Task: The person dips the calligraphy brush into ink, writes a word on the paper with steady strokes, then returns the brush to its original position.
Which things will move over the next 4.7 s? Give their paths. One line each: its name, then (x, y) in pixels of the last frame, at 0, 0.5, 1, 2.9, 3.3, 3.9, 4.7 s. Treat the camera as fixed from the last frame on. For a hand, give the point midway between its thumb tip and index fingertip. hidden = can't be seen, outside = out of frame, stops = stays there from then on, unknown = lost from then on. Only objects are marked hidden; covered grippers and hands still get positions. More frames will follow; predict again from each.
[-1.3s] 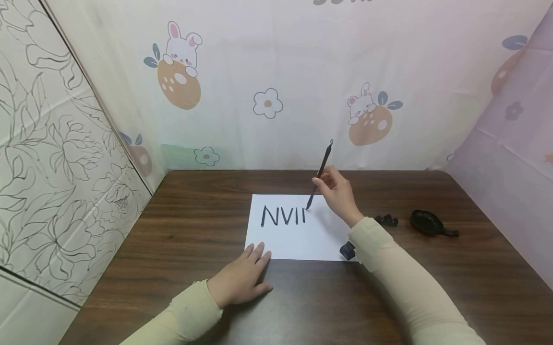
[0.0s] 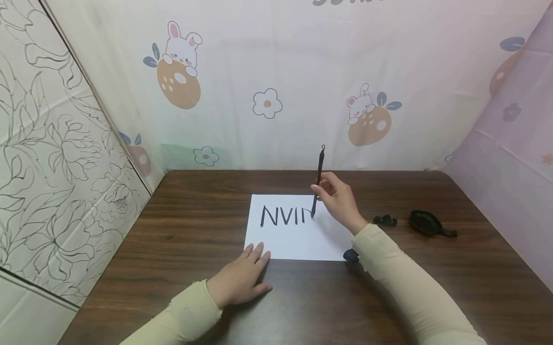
black calligraphy brush: (318, 181) (311, 185) (307, 186) (331, 176) (330, 178) (329, 181) (329, 186)
right hand: (322, 185) (316, 189) (312, 190) (336, 178) (334, 181) (333, 184) (333, 189)

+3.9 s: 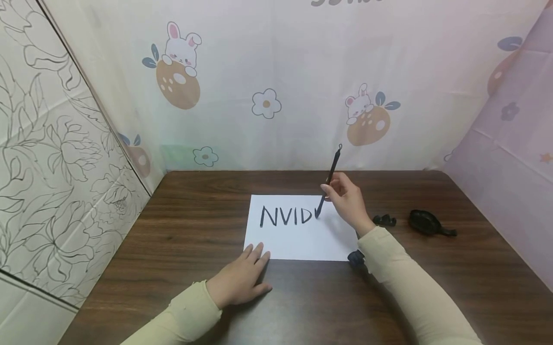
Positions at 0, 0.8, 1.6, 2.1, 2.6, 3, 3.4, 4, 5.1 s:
black calligraphy brush: (328, 181) (328, 186) (342, 172) (341, 171) (338, 175) (335, 179) (331, 182) (330, 186) (342, 173)
right hand: (333, 184) (332, 189) (348, 174) (346, 175) (343, 179) (339, 182) (336, 186) (335, 189) (348, 174)

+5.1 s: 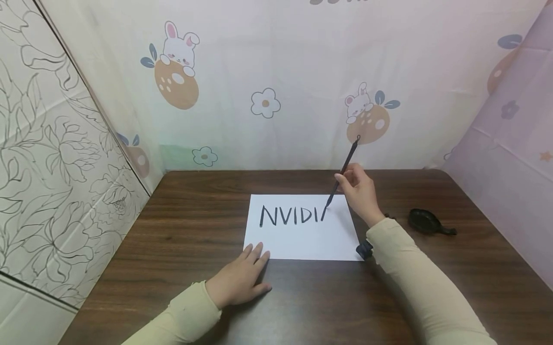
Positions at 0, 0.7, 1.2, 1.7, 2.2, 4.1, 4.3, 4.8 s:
black calligraphy brush: (342, 172) (345, 176) (348, 179) (350, 183) (351, 187) (343, 176) stops
right hand: (348, 174) (350, 178) (353, 183) (354, 188) (356, 190) (348, 179) stops

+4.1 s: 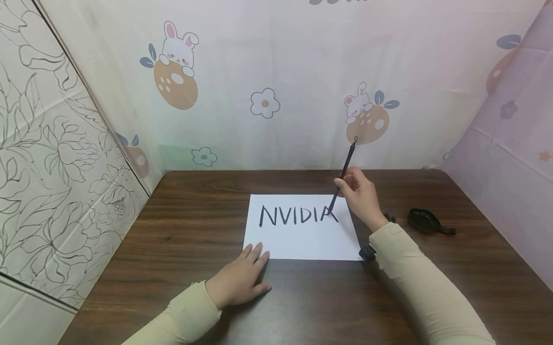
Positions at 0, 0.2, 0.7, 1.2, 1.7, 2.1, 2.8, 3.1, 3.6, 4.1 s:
black calligraphy brush: (342, 176) (344, 176) (346, 177) (348, 176) (361, 164) (380, 150) (394, 157) (389, 168) (381, 187) (381, 197)
right hand: (348, 179) (348, 179) (351, 179) (355, 178) (367, 166) (385, 152) (405, 149) (399, 156) (389, 177) (388, 185)

